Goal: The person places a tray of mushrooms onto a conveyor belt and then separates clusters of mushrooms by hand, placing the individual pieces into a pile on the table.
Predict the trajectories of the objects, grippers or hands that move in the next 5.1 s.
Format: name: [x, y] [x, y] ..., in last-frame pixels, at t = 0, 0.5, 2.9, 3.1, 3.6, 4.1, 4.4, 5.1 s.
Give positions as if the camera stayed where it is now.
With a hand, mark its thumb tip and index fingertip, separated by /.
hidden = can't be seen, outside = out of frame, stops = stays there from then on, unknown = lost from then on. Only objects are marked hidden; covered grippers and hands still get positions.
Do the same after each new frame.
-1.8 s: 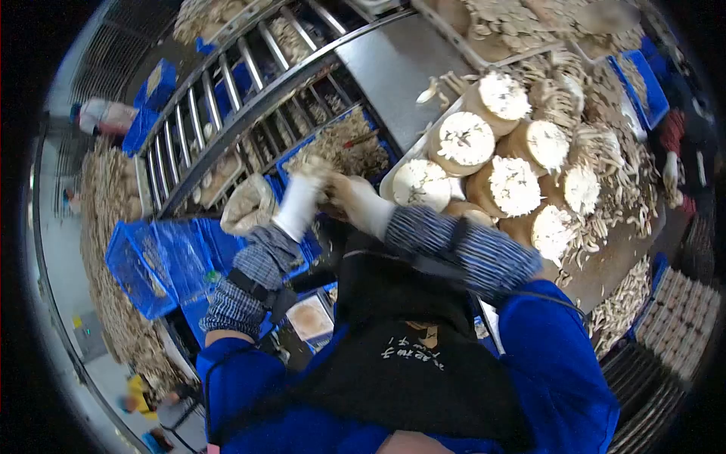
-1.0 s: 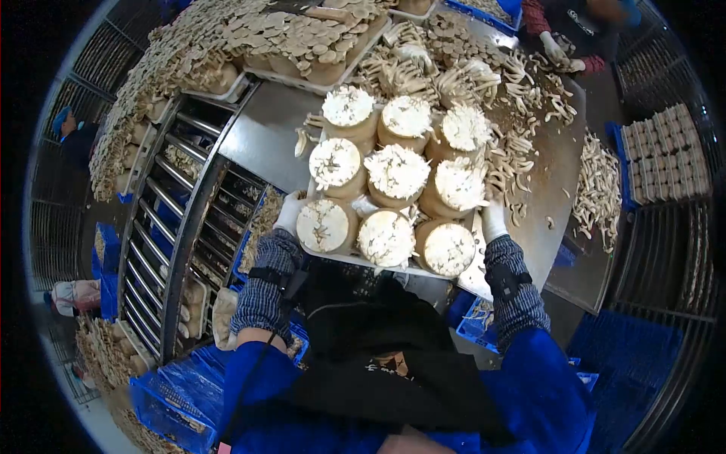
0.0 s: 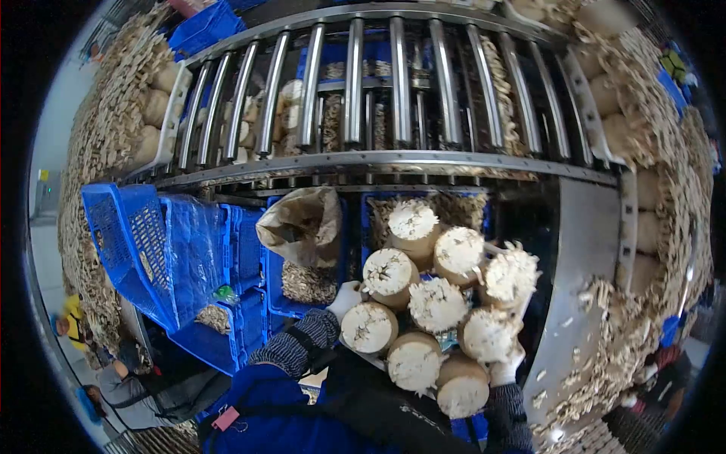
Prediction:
white tray of mushroom bottles: [438, 309] [388, 161] hidden hidden hidden hidden hidden hidden
left hand: [372, 287]/[371, 283] [334, 194]/[331, 193] outside outside [521, 429]/[544, 420] [552, 414]/[566, 410] [523, 439]/[534, 436] [553, 444]/[562, 443]
right hand: [509, 335]/[506, 325] [455, 229]/[446, 230] outside outside outside [547, 422]/[559, 417] [517, 445]/[531, 442] outside

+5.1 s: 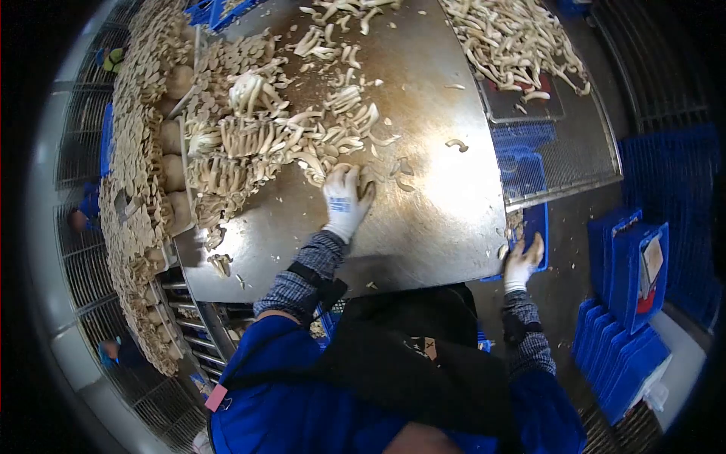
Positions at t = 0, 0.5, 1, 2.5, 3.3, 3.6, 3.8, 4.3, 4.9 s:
large mushroom cluster: [247, 136] [247, 136] [247, 136] [247, 136] [247, 136] [247, 136] [247, 136] [251, 143] [252, 154]
left hand: [374, 185]/[366, 166] [341, 215]/[340, 205] [339, 191]/[332, 183] [354, 124]/[344, 100] [311, 165]/[305, 155] [315, 165]/[303, 149] [276, 142]/[247, 119] [253, 158]/[237, 138] [243, 175]/[230, 172]
right hand: [520, 240]/[534, 234] [342, 147]/[330, 134] [339, 145]/[341, 145] [385, 141]/[379, 127] [391, 118]/[390, 115] [365, 132]/[376, 106] [354, 138]/[357, 123] [413, 149]/[420, 145] [362, 191]/[362, 172]

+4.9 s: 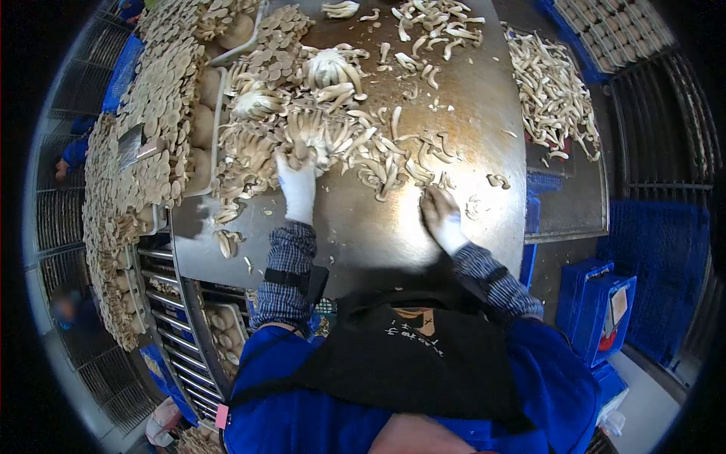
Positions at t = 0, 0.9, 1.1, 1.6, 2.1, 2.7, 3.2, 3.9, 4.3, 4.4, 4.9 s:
large mushroom cluster: [318, 134] [315, 128] [315, 128] [315, 128] [315, 128] [315, 128] [315, 115] [349, 149] [379, 212] stops
left hand: [314, 153]/[298, 146] [336, 185]/[333, 172] [347, 188]/[345, 171] [340, 173]/[327, 162] [369, 204]/[361, 188] [371, 198]/[367, 182] [324, 123]/[287, 102] [337, 155]/[310, 139] [373, 223]/[352, 202] [355, 215]/[346, 205] [383, 235]/[358, 205]
right hand: [431, 202]/[435, 186] [530, 243]/[535, 240] [529, 246]/[539, 246] [356, 227]/[354, 224] [370, 192]/[371, 176] [534, 242]/[539, 242] [403, 239]/[392, 212] [391, 178]/[388, 163] [398, 225]/[397, 204] [393, 221]/[394, 203] [386, 230]/[397, 189]

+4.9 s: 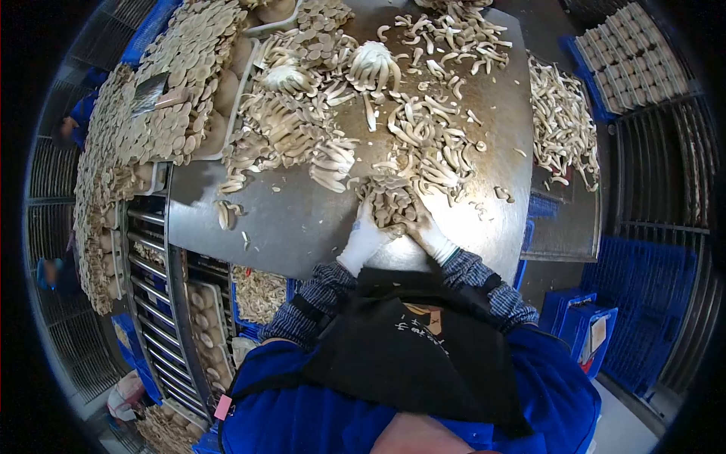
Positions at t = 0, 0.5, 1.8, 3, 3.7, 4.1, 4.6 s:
large mushroom cluster: [391, 204] [425, 232] stops
small white-stemmed mushroom clump: [332, 163] [332, 163] [340, 160] [391, 162] [399, 164] [393, 166] hidden
left hand: [395, 225]/[373, 194] [374, 228]/[377, 227] [338, 156]/[352, 136] [397, 168]/[396, 149] [399, 167]/[401, 150] [389, 168]/[384, 144] [323, 202]/[336, 179]
right hand: [400, 221]/[416, 183] [435, 191]/[446, 175] [448, 189]/[453, 187] [475, 179]/[479, 165] [426, 171]/[418, 167] [418, 168]/[413, 162] [470, 192]/[470, 187]

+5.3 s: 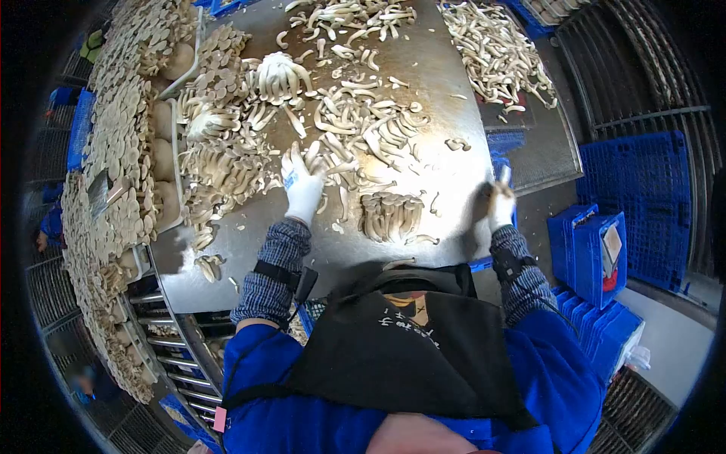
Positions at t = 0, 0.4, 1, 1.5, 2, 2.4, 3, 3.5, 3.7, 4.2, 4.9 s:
large mushroom cluster: [390, 216] [380, 215] [401, 215] [366, 191] [329, 182] [347, 186] [351, 181] [341, 191] hidden hidden hidden
left hand: [320, 166]/[297, 143] [373, 227]/[348, 202] [391, 218]/[367, 195] [358, 205]/[346, 189] [329, 202]/[301, 179] [328, 191]/[333, 184] [342, 191]/[333, 167] [324, 188]/[328, 181] [311, 191]/[317, 193] [331, 199]/[326, 184] [317, 189]/[311, 173]
right hand: [494, 182]/[494, 180] [364, 176]/[371, 168] [517, 194]/[516, 197] [382, 198]/[388, 174] [337, 197]/[344, 167] [356, 175]/[350, 168] [351, 181]/[352, 168] [351, 174]/[352, 170] [378, 169]/[376, 167] [514, 219]/[514, 217] [419, 198]/[422, 184]

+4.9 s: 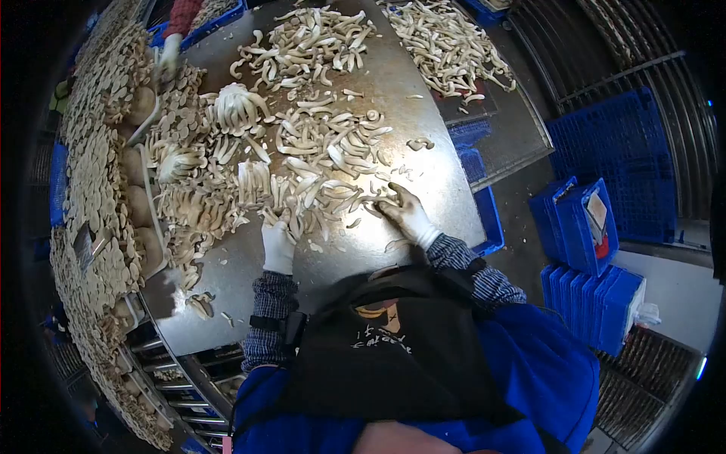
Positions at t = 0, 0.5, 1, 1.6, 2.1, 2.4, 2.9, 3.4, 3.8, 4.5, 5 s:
medium mushroom clump: [254, 183] [254, 183] [254, 183] [278, 184] [299, 210] [281, 211] [296, 199] [278, 202] [275, 203] [285, 204] [295, 197]
left hand: [287, 212]/[280, 198] [308, 196]/[319, 189] [269, 202]/[256, 181] [267, 201]/[262, 173] [278, 221]/[287, 201] [272, 219]/[269, 208] [276, 208]/[277, 197] [281, 212]/[268, 197] [286, 213]/[275, 197] [289, 218]/[280, 200] [298, 209]/[287, 196]
right hand: [388, 204]/[389, 189] [320, 207]/[318, 205] [354, 172]/[355, 162] [453, 210]/[457, 204] [307, 217]/[307, 189] [299, 228]/[295, 208] [305, 207]/[305, 202] [305, 200]/[301, 201] [304, 198]/[297, 196] [311, 175]/[309, 177] [309, 195]/[307, 189]

